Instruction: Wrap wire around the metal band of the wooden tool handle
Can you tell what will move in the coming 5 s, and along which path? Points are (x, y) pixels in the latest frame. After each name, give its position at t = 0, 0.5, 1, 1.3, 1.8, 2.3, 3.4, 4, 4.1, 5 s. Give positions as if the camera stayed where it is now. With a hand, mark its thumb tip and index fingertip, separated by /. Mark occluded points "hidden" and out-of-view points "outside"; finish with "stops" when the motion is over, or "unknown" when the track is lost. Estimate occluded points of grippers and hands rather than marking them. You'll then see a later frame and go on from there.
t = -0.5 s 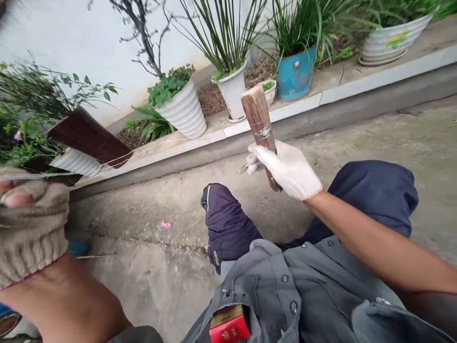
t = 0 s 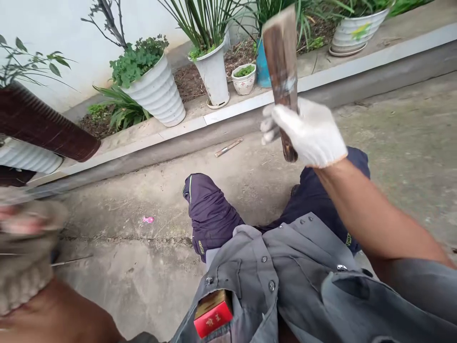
wooden handle: (283, 86) (261, 173) (270, 171) (269, 176) (266, 177) (212, 190) (166, 188) (157, 181) (163, 186) (251, 96)
thin metal wire: (284, 88) (234, 191) (250, 185) (251, 186) (242, 190) (217, 192) (171, 193) (155, 185) (167, 181) (219, 179)
right hand: (265, 111)/(263, 122) (257, 188)/(257, 186) (260, 184)/(257, 178) (260, 187)/(257, 182) (259, 189)/(259, 185) (217, 201)/(222, 201) unknown

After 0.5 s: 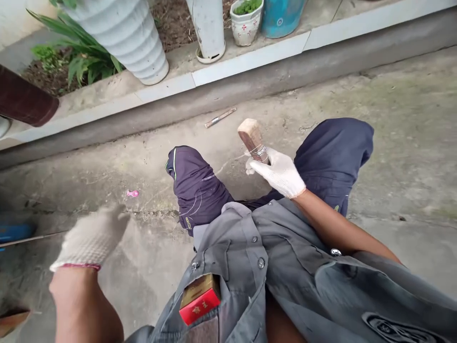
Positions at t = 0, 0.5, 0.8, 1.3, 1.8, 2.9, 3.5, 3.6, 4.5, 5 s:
wooden handle: (256, 147) (268, 144) (265, 150) (262, 152) (199, 165) (140, 161) (128, 152) (136, 160) outside (408, 46)
thin metal wire: (225, 166) (244, 160) (245, 161) (234, 166) (205, 167) (148, 168) (126, 157) (141, 152) (208, 152) (233, 186)
right hand: (251, 163)/(250, 161) (255, 159)/(252, 153) (255, 162)/(251, 156) (253, 165)/(252, 160) (205, 177)/(210, 177) unknown

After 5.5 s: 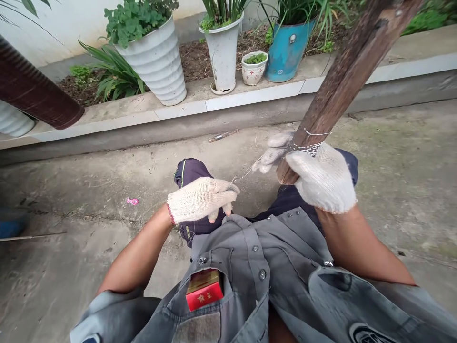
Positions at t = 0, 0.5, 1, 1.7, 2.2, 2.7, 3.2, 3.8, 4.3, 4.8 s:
wooden handle: (339, 86) (352, 104) (345, 106) (252, 148) (248, 145) (252, 140) (307, 111) (289, 108) (262, 70) (246, 106)
thin metal wire: (248, 172) (243, 163) (274, 155) (240, 177) (254, 147) (254, 141) (238, 164) (249, 147) (241, 81) (232, 118)
left hand: (236, 194)/(241, 198) (216, 173)/(212, 156) (240, 156)/(252, 138) (261, 153)/(246, 163) (226, 134)/(254, 161) (247, 163)/(246, 174) (249, 152)/(244, 159) (246, 136)/(249, 140) (227, 97)/(227, 112) (220, 123)/(220, 131)
right hand: (285, 154)/(272, 145) (300, 151)/(271, 154) (270, 159)/(248, 148) (261, 185)/(258, 171) (270, 144)/(258, 144) (266, 156)/(272, 152) (279, 128)/(281, 131) (294, 113)/(296, 110) (264, 94)/(269, 94) (249, 124)/(252, 123)

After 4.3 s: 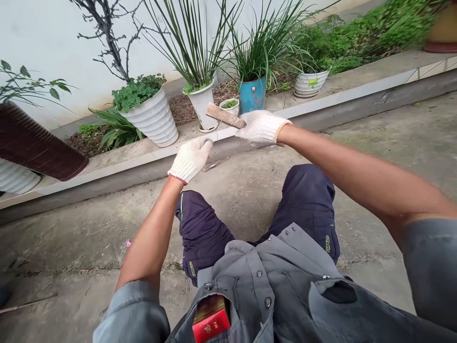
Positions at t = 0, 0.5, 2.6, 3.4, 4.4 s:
wooden handle: (232, 119) (227, 143) (253, 162) (272, 163) (278, 111)
thin metal wire: (218, 129) (218, 153) (205, 201) (259, 194) (232, 139)
left hand: (209, 142)/(211, 152) (209, 159)/(210, 165) unknown
right hand: (238, 134)/(242, 133) (233, 156)/(236, 154) (262, 175)/(266, 166) (275, 173)/(281, 173) (285, 124)/(297, 125)

